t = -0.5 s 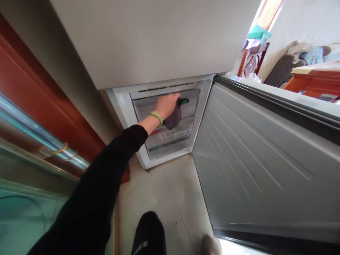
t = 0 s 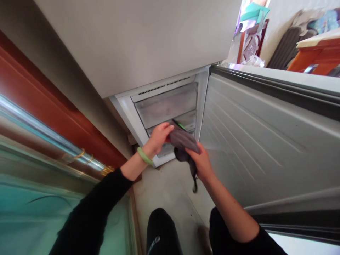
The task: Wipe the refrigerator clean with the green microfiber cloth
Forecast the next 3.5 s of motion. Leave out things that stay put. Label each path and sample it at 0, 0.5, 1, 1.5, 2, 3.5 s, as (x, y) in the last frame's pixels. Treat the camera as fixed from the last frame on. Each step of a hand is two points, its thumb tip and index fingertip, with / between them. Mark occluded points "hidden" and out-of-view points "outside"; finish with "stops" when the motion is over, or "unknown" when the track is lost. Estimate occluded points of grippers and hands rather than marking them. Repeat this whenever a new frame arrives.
green and gray microfiber cloth: (183, 143) (164, 112) (151, 90) (165, 86) (142, 95) (121, 103)
left hand: (180, 127)/(176, 132) (123, 107)/(101, 97) (121, 102)/(101, 98) (131, 111)/(135, 109) (129, 113)/(127, 115) (131, 120)/(130, 119)

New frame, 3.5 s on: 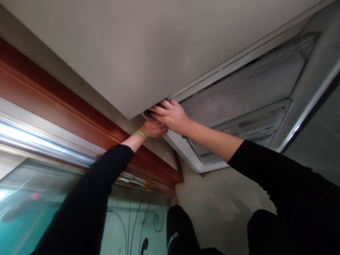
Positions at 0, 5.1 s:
green and gray microfiber cloth: (152, 112) (255, 46)
left hand: (167, 128)/(165, 126) (167, 107)/(182, 91)
right hand: (156, 116)/(149, 116) (245, 52)/(245, 45)

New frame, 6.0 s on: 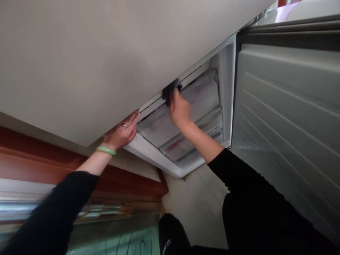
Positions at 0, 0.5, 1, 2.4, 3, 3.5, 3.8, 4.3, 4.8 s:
green and gray microfiber cloth: (171, 91) (167, 97) (172, 93) (163, 105) (162, 104) (162, 104) (177, 91) (207, 66) (174, 93)
right hand: (174, 98)/(170, 88) (173, 101)/(170, 91) (175, 101)/(172, 90) (159, 98)/(162, 98) (159, 97)/(162, 96) (157, 98)/(160, 96) (171, 89)/(173, 85) (203, 64)/(192, 70) (169, 97)/(167, 102)

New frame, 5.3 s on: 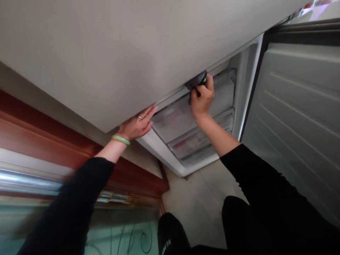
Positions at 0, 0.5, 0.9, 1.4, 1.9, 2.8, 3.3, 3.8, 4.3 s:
green and gray microfiber cloth: (197, 82) (175, 109) (184, 95) (209, 78) (168, 119) (144, 125) (137, 143) (155, 116) (142, 158)
left hand: (149, 122)/(158, 106) (150, 124)/(156, 108) (150, 125)/(157, 107) (149, 123)/(156, 107) (151, 124)/(157, 106) (138, 158)/(131, 144) (142, 154)/(135, 140) (137, 160)/(121, 149) (148, 164)/(140, 154)
right hand: (191, 86)/(187, 90) (176, 109)/(173, 110) (178, 97)/(178, 103) (204, 82)/(207, 84) (147, 120)/(147, 122) (147, 132)/(144, 131) (139, 143)/(139, 145) (138, 126)/(138, 125) (145, 150)/(140, 154)

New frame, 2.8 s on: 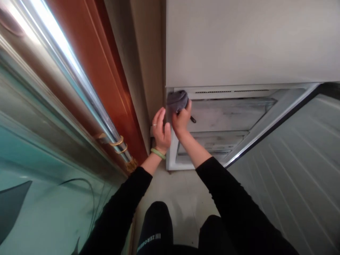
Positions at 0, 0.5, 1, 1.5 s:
green and gray microfiber cloth: (176, 102) (174, 112) (197, 98) (169, 128)
left hand: (167, 126)/(166, 111) (174, 124)/(174, 109) (170, 125)/(165, 107) (171, 136)/(172, 123)
right hand: (175, 110)/(172, 107) (177, 112)/(170, 115) (177, 99)/(173, 98) (179, 122)/(166, 124)

